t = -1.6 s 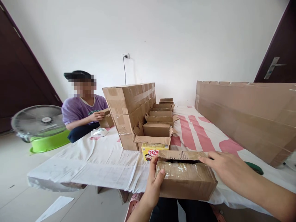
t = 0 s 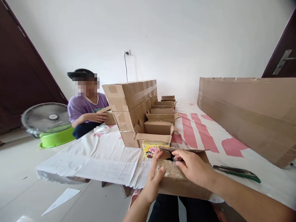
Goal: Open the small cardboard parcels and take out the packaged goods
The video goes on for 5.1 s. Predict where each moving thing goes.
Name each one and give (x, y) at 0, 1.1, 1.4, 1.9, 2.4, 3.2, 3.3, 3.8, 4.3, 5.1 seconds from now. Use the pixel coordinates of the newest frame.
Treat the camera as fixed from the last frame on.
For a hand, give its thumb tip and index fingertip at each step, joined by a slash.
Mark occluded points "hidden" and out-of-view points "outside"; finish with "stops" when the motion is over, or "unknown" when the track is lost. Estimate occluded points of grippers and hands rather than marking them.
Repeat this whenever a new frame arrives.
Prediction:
left hand: (163, 166)/(162, 153) (162, 165)/(162, 154) (162, 166)/(162, 153) (163, 164)/(162, 153) (163, 163)/(162, 152) (162, 166)/(162, 155) (162, 167)/(163, 156) (157, 169)/(163, 154) (166, 179)/(163, 154) (166, 177)/(163, 153)
right hand: (179, 162)/(172, 155) (182, 162)/(178, 167) (183, 162)/(180, 168) (229, 156)/(229, 156) (273, 196)/(270, 193) (217, 177)/(211, 164) (206, 180)/(200, 161) outside/(208, 209) (202, 182)/(203, 174) (198, 189)/(197, 165)

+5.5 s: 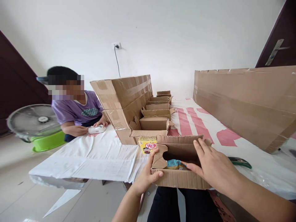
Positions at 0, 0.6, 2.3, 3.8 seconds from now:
cartoon-printed snack pouch: (178, 165) (178, 165) (178, 165) (192, 125)
left hand: (162, 171)/(159, 149) (158, 160)/(153, 139) (160, 141)/(157, 142) (178, 110)/(170, 119)
right hand: (186, 163)/(192, 141) (190, 184)/(187, 144) (191, 184)/(188, 153) (201, 129)/(197, 126)

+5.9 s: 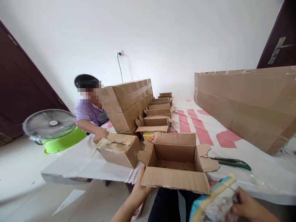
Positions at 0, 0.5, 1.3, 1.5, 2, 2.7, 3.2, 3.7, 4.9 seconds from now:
small brown cardboard parcel: (175, 165) (154, 154) (155, 146) (154, 141) (157, 133) (158, 123) stops
cartoon-printed snack pouch: (216, 202) (173, 181) (182, 176) (181, 176) (180, 176) (168, 159) (154, 149) (155, 139) (156, 138)
small taped cardboard parcel: (118, 150) (118, 150) (118, 150) (118, 150) (118, 150) (118, 150) (118, 150) (118, 150) (131, 156)
left hand: (155, 183)/(150, 169) (141, 178)/(134, 173) (153, 157)/(149, 160) (154, 152)/(150, 154) (155, 145)/(152, 143) (153, 156)/(159, 147) (162, 153)/(164, 141) (163, 143)/(164, 133) (114, 142)/(115, 146)
right hand: (225, 204)/(208, 187) (189, 179)/(182, 169) (196, 180)/(186, 173) (196, 180)/(186, 173) (196, 179)/(185, 170) (193, 168)/(186, 159) (191, 168)/(184, 165) (192, 168)/(185, 167) (191, 170)/(185, 169)

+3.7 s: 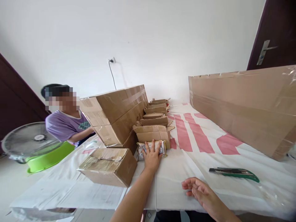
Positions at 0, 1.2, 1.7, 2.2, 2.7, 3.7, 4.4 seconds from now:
green utility knife: (235, 173) (235, 173) (235, 173) (235, 173) (235, 173) (161, 159) (213, 160)
small taped cardboard parcel: (109, 166) (123, 174) (168, 175) (169, 175) (168, 177) (171, 179) (169, 177)
left hand: (160, 154)/(160, 143) (102, 159)/(103, 164) (139, 174)/(140, 161) (150, 191)/(155, 175) (150, 194)/(155, 171) (149, 195)/(149, 162) (150, 193)/(151, 165)

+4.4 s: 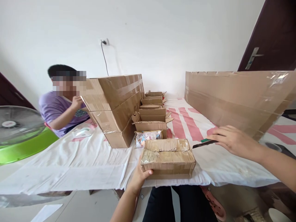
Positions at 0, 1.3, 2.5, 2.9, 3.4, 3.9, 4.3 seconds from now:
green utility knife: (208, 142) hidden (210, 154) stops
right hand: (216, 139)/(207, 138) (191, 146)/(188, 152) (237, 166)/(237, 162) (204, 145)/(202, 146) (186, 148)/(185, 146) (185, 132)/(177, 132) (181, 141)/(178, 139)

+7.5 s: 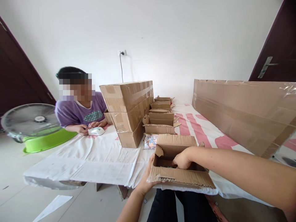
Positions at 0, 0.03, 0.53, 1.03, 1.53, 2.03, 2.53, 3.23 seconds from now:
small taped cardboard parcel: hidden hidden (180, 169) (171, 166) (155, 149) (157, 153) stops
small green and white carton: hidden hidden hidden (171, 151) (186, 132) (177, 131) (161, 121) (191, 192)

